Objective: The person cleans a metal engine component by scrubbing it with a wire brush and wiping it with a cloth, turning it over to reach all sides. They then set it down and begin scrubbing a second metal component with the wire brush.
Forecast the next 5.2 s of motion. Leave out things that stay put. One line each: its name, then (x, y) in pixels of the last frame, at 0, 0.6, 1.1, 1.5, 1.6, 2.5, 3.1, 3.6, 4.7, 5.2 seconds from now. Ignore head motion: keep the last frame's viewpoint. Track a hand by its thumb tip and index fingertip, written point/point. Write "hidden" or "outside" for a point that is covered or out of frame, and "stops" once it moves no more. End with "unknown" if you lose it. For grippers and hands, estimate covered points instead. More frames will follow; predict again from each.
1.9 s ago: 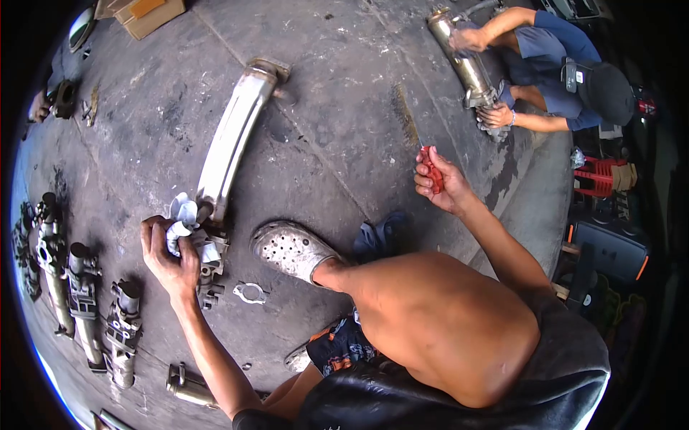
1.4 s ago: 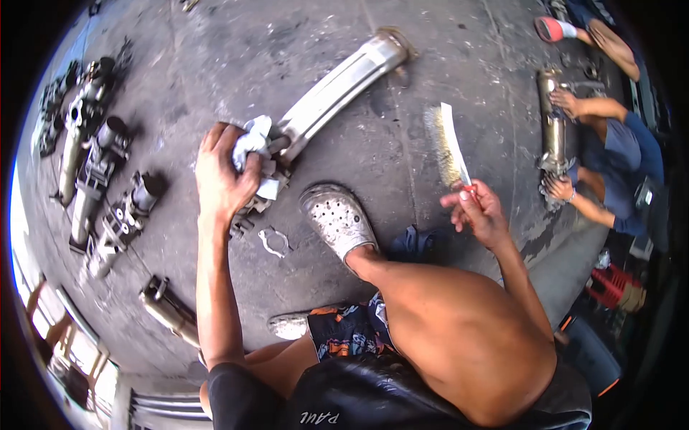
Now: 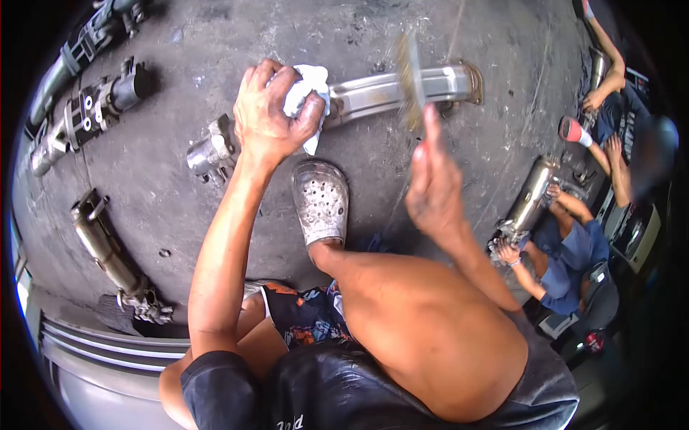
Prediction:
wire brush with red handle: (415, 95) (405, 48) (365, 91) (374, 73) (401, 42) (389, 101) (418, 92) (386, 100) (434, 104) (384, 102)
left hand: (312, 99)/(300, 82) (314, 98)/(300, 82) (304, 85)/(291, 71) (309, 86)/(295, 73) (312, 94)/(299, 79) (307, 81)/(292, 70) (308, 83)/(292, 71) (310, 86)/(295, 72) (307, 80)/(291, 66) (306, 81)/(291, 70)
right hand: (412, 144)/(415, 101) (405, 94)/(416, 48) (382, 136)/(385, 90) (388, 104)/(393, 62) (406, 69)/(413, 39) (403, 136)/(407, 104) (422, 126)/(432, 97) (393, 140)/(403, 107) (430, 152)/(444, 116) (399, 144)/(407, 98)

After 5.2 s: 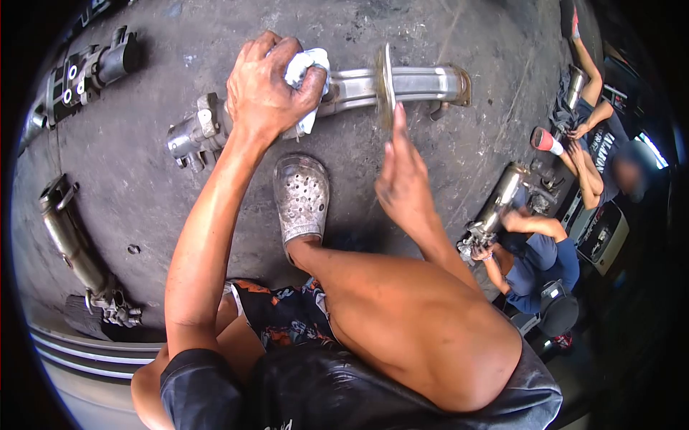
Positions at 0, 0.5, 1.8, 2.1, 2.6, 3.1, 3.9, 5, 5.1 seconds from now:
wire brush with red handle: (388, 99) (399, 50) (359, 52) (347, 47) (364, 93) (349, 55) (367, 52) (364, 48) (379, 56)
white cloth rag: (309, 75) (309, 77) (303, 67) (294, 59) (297, 59) (288, 56) (287, 53) (267, 44) (268, 43)
left hand: (313, 69)/(298, 56) (315, 75)/(301, 61) (300, 66)/(290, 50) (291, 58)/(278, 42) (295, 55)/(280, 40) (287, 52)/(268, 34) (281, 55)/(265, 34) (247, 38)/(233, 33) (251, 38)/(234, 32)
right hand: (396, 141)/(412, 98) (400, 92)/(416, 48) (361, 80)/(373, 41) (352, 77)/(360, 37) (369, 124)/(371, 77) (344, 88)/(349, 49) (381, 67)/(358, 40) (385, 51)/(358, 41) (407, 65)/(380, 54)

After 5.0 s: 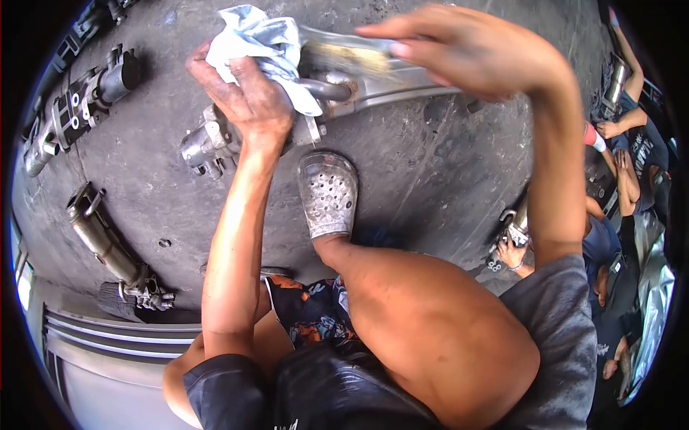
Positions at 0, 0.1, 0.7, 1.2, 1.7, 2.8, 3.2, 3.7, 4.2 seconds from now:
metal engine part with flat ribbed tube: (336, 99) (330, 98) (340, 98) (335, 99) (340, 96) (332, 106) (339, 99) (402, 129) (349, 110)
wire brush with red handle: (364, 52) (398, 62) (414, 82) (348, 69) (343, 61) (375, 80) (424, 85) (425, 183) (425, 183)
white cloth rag: (261, 49) (261, 49) (270, 46) (267, 44) (270, 42) (292, 43) (292, 44) (370, 75) (377, 78)
left hand: (233, 49)/(222, 42) (237, 48)/(222, 41) (243, 49)/(231, 37) (245, 42)/(230, 36) (253, 37)/(235, 30) (276, 27)/(260, 24) (284, 27)/(272, 24) (399, 67)/(371, 35) (306, 63)/(297, 46)
right hand: (400, 46)/(368, 34) (429, 62)/(396, 48) (459, 76)/(426, 67) (396, 60)/(361, 47) (378, 68)/(347, 38) (433, 101)/(394, 90) (473, 125)/(452, 101) (447, 201)/(438, 147) (360, 109)/(357, 82)

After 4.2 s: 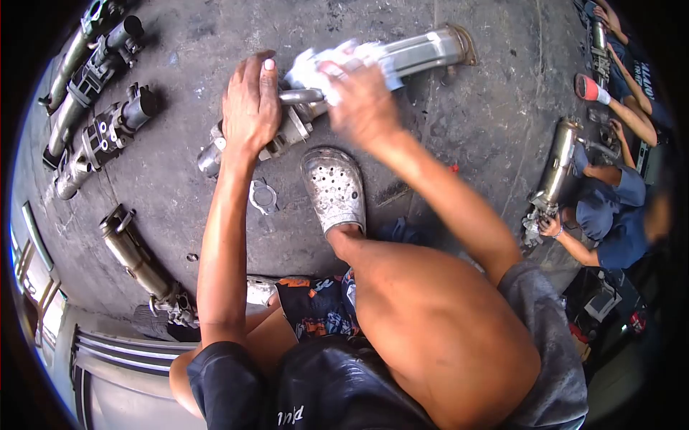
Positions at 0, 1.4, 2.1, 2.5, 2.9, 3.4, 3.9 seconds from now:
metal engine part with flat ribbed tube: (321, 97) (306, 93) (257, 150) stops
wire brush with red handle: (448, 170) (448, 170) (448, 170) (448, 170) (448, 170) (425, 175) (413, 164)
white cloth rag: (339, 67) (321, 69) (364, 174) (209, 170) (83, 196) (106, 181) (128, 150)
left hand: (270, 64)/(266, 57) (257, 51)/(252, 48) (181, 140)/(196, 130) (213, 177)/(206, 146) (48, 225)/(51, 189) (61, 200)/(66, 173) (93, 155)/(109, 131)
right hand: (334, 96)/(323, 73) (326, 106)/(323, 80) (367, 142)/(357, 139) (421, 168)/(420, 184) (378, 188)/(383, 208) (395, 224)/(389, 222) (405, 204)/(415, 190)

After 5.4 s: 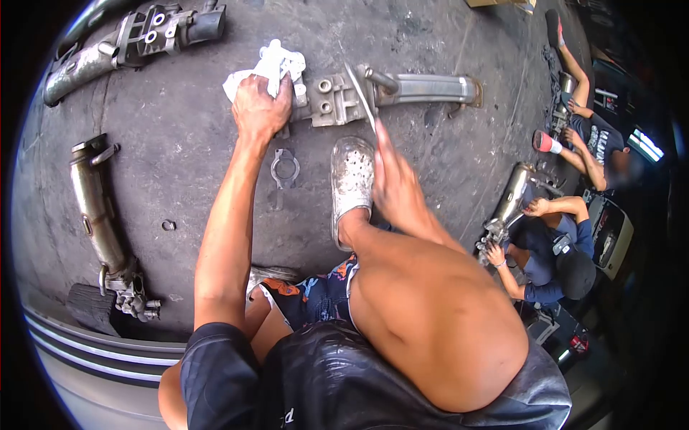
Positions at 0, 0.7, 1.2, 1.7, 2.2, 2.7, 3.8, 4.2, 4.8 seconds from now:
metal engine part with flat ribbed tube: (371, 91) (370, 92) (382, 87) (387, 83) (378, 88) (391, 94) (361, 93) stops
wire brush with red handle: (364, 99) (358, 77) (352, 65) (389, 145) (368, 126) (341, 110) (353, 56) (351, 69) (365, 95)
white cloth rag: (271, 71) (268, 65) (270, 64) (270, 70) (267, 64) (268, 56) (268, 62) stops
left hand: (287, 73)/(272, 70) (284, 66)/(266, 72) (282, 66)/(265, 73) (279, 66)/(262, 75) (283, 67)/(266, 74) (273, 64)/(257, 64) (283, 64)/(264, 75) stops
right hand: (377, 163)/(385, 127) (383, 140)/(380, 99) (378, 120)/(377, 82) (414, 190)/(415, 179) (400, 192)/(393, 149) (380, 187)/(388, 143) (378, 120)/(372, 73) (380, 145)/(372, 96) (389, 155)/(382, 117)

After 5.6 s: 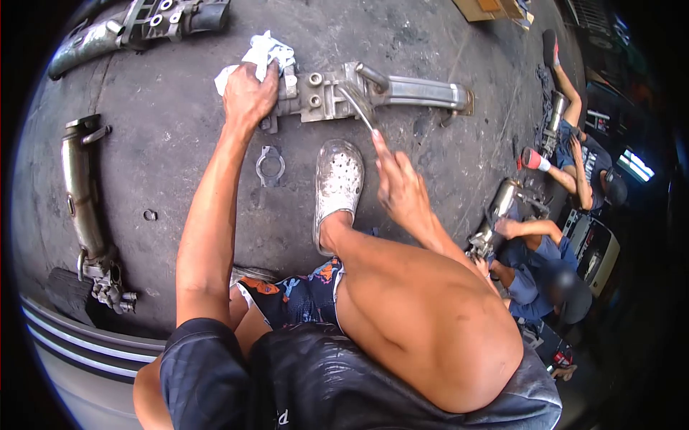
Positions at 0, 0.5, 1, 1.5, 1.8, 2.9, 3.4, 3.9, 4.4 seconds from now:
wire brush with red handle: (362, 114) (366, 108) (386, 177) (364, 126) (361, 134) (315, 92) (311, 82) (306, 87) (311, 114)
white cloth rag: (262, 59) (262, 56) (262, 55) (258, 56) (259, 57) (251, 56) (246, 55) stops
left hand: (276, 60)/(261, 66) (275, 58)/(255, 70) (273, 57)/(253, 68) (271, 56)/(255, 67) (271, 53)/(255, 66) (260, 50)/(248, 66) (253, 48)/(242, 63) (255, 49)/(244, 67) (260, 47)/(247, 62)
right hand: (379, 165)/(375, 133) (385, 157)/(380, 125) (395, 217)/(394, 187) (378, 178)/(378, 140) (372, 173)/(373, 137) (352, 128)/(335, 102) (335, 114)/(319, 88) (319, 117)/(310, 84) (315, 167)/(332, 110)

